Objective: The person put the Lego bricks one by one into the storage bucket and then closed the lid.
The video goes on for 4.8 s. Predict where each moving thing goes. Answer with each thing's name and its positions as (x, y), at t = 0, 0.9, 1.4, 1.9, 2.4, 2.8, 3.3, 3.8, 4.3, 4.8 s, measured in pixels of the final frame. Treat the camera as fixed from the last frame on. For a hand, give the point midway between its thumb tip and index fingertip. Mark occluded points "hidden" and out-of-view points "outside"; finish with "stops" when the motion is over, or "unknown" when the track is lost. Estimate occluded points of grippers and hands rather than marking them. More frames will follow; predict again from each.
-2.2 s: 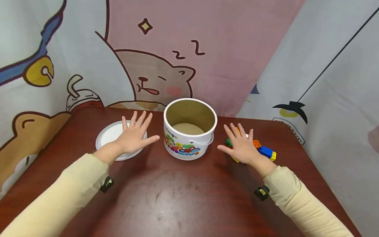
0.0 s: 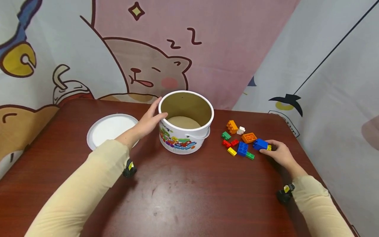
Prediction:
tall blue Lego brick: (261, 144) (265, 134) (263, 126) (245, 114) (219, 103) (200, 106) (183, 120) stops
right hand: (267, 146) (273, 134) (269, 127) (251, 114) (225, 104) (207, 106) (217, 102) (259, 122) (275, 139) (271, 148)

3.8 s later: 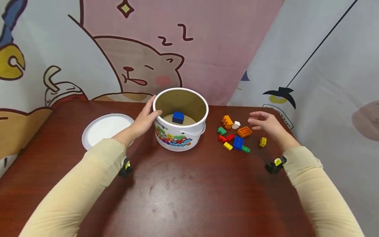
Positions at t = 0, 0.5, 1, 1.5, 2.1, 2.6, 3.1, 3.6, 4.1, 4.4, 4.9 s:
small square yellow Lego brick: (263, 142) (263, 142) (262, 142) (263, 136) (255, 120) (244, 105) (217, 98) (196, 101) hidden hidden hidden
right hand: (253, 116) (269, 132) (266, 142) (266, 135) (257, 117) (245, 103) (219, 95) (198, 99) (213, 95) (237, 102) (255, 118)

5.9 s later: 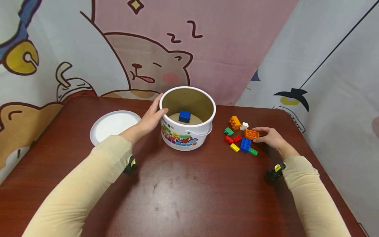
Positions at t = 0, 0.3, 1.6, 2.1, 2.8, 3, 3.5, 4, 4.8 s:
flat orange Lego brick: (252, 134) (254, 132) (248, 109) (228, 100) (203, 101) (197, 106) (184, 122) stops
right hand: (257, 135) (258, 134) (252, 109) (233, 99) (208, 100) (207, 100) (233, 105) (257, 131) (257, 151)

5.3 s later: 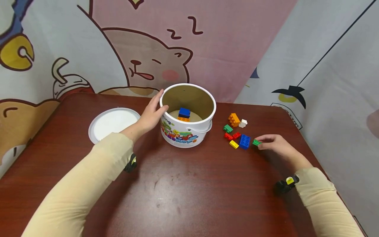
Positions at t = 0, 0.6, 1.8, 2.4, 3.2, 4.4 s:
thin green Lego brick: (256, 143) (258, 126) (218, 98) (199, 113) hidden hidden
right hand: (261, 143) (262, 126) (223, 97) (206, 98) (251, 124) (249, 138)

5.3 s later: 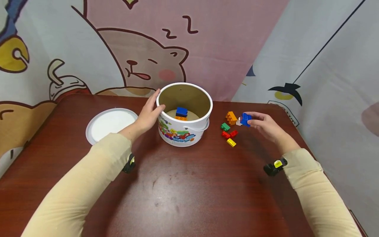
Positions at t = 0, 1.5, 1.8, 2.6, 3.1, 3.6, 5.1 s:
flat blue Lego brick: (246, 120) (204, 96) (197, 99) hidden hidden hidden hidden
small white Lego brick: (239, 122) (239, 122) (239, 122) (239, 122) (239, 122) (239, 121) (243, 115)
right hand: (249, 117) (208, 93) (200, 97) (222, 95) (247, 110) (247, 117) (247, 112)

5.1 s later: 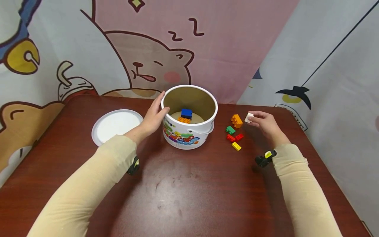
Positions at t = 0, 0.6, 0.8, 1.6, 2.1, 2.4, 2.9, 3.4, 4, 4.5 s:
small white Lego brick: (249, 118) (251, 112) (249, 109) (224, 96) (205, 101) (192, 120) hidden hidden hidden hidden
right hand: (253, 115) (255, 110) (253, 106) (227, 92) (208, 99) (209, 97) (236, 96) (247, 113) (241, 120) (246, 118)

